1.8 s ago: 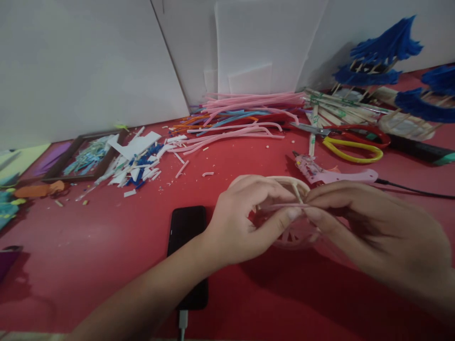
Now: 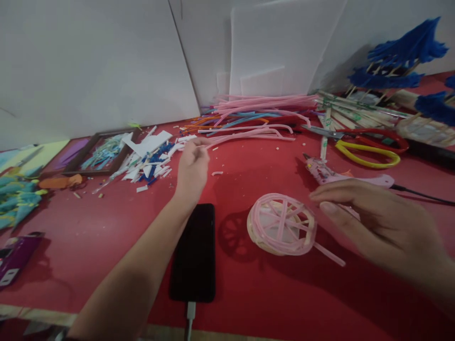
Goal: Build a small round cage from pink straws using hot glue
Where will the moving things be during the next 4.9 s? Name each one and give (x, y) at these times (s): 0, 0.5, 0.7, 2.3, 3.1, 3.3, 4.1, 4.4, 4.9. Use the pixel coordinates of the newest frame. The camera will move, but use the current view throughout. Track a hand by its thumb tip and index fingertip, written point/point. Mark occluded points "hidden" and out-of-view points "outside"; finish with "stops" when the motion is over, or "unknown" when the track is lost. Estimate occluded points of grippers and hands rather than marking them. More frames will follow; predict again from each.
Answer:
round pink straw cage with wooden base: (282, 224) (285, 226) (292, 205) (292, 243) (292, 242) (293, 241) (289, 241) (290, 243) (299, 253)
left hand: (208, 145)/(207, 145) (268, 196)/(257, 185) (283, 218)/(278, 232) (280, 218)/(261, 210) (270, 213)/(267, 204) (270, 212)/(267, 219) (280, 214)/(257, 208) (285, 219)/(258, 213) (279, 215)/(266, 217)
right hand: (325, 205)/(313, 206) (316, 224)/(306, 228) (308, 213)/(305, 220) unknown

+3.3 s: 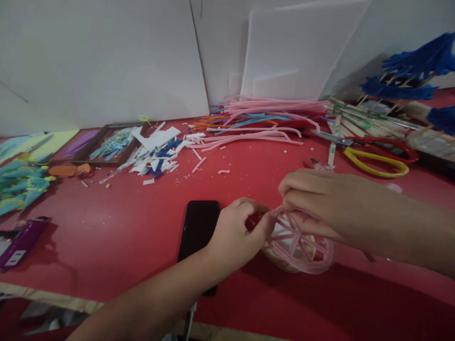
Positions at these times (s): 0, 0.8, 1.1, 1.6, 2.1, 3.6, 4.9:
round pink straw cage with wooden base: (298, 242) (294, 241) (296, 243) (305, 253) (307, 254) (285, 221) (292, 242)
left hand: (276, 212)/(273, 219) (288, 214)/(263, 207) (293, 219)/(264, 212) (288, 214)/(272, 217) (286, 228)/(282, 224) (298, 251)/(279, 199) (285, 211)/(294, 217)
right hand: (292, 209)/(296, 218) (289, 209)/(296, 220) (297, 214)/(295, 227) (286, 216)/(290, 232) (303, 221)/(302, 237) (315, 221)/(318, 225) (306, 218)/(295, 217)

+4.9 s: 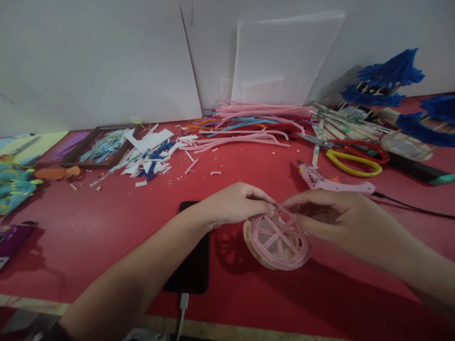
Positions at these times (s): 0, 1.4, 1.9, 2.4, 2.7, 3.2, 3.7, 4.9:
round pink straw cage with wooden base: (277, 239) (284, 245) (288, 246) (283, 221) (282, 224) (283, 233) (275, 236) (269, 208)
left hand: (272, 209)/(280, 215) (276, 214)/(274, 222) (274, 216)/(273, 221) (274, 200)/(271, 199) (272, 202)/(276, 202) (275, 206)/(272, 212) (273, 199)/(271, 201) (277, 230)/(273, 226)
right hand: (289, 215)/(280, 215) (289, 223)/(282, 219) (291, 218)/(283, 211) (295, 207)/(289, 199) (296, 206)/(281, 200) (295, 210)/(280, 211) (286, 219)/(278, 202) (291, 223)/(289, 226)

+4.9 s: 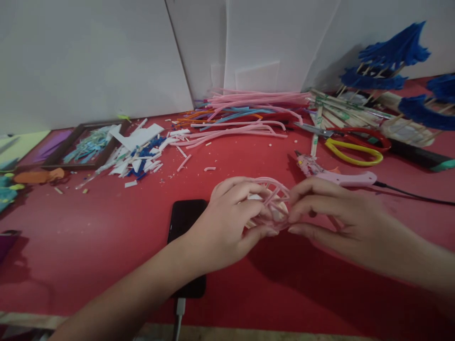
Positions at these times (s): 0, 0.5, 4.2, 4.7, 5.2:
round pink straw cage with wooden base: (267, 206) (272, 203) (276, 203) stops
pink hot glue gun: (328, 174) (328, 174) hidden hidden (374, 194)
left hand: (276, 229)/(272, 224) (278, 224)/(274, 227) (269, 203)/(270, 211) (276, 206)/(274, 211) (275, 229)/(275, 216)

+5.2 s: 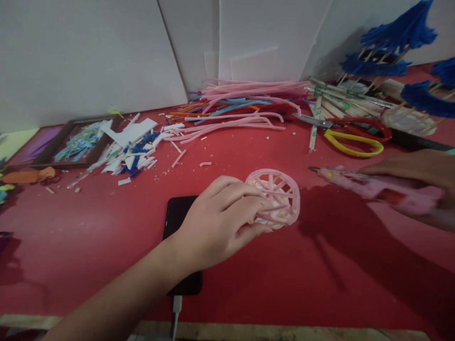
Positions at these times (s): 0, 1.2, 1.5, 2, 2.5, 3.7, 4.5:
pink hot glue gun: (373, 187) (345, 170) stops
left hand: (272, 225)/(271, 212) (265, 221)/(269, 216) (265, 219)/(268, 217) (266, 218)/(266, 216) (266, 218)/(265, 214) (273, 221)/(272, 225) (275, 228)/(280, 229)
right hand: (377, 179)/(355, 180) (304, 210)/(281, 225) (303, 207)/(281, 220) (301, 204)/(286, 218) (302, 211)/(284, 222) (288, 219)/(279, 230) (298, 218)/(286, 224)

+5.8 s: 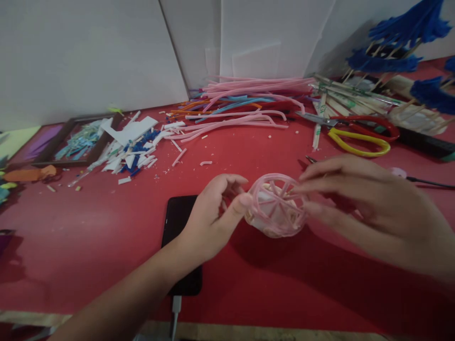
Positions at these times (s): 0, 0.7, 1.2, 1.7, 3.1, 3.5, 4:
round pink straw cage with wooden base: (276, 206) (280, 202) (279, 207) (275, 206) (269, 202) stops
left hand: (260, 203)/(248, 186) (263, 203)/(249, 192) (263, 204)/(249, 196) (253, 196)/(249, 190) (266, 221)/(266, 210) (280, 238)/(271, 204) (178, 151)/(180, 154)
right hand: (306, 203)/(294, 199) (298, 199)/(300, 197) (295, 199)/(296, 201) (293, 208)/(296, 213) (296, 219)/(281, 228) (300, 229)/(283, 217) (333, 180)/(319, 179)

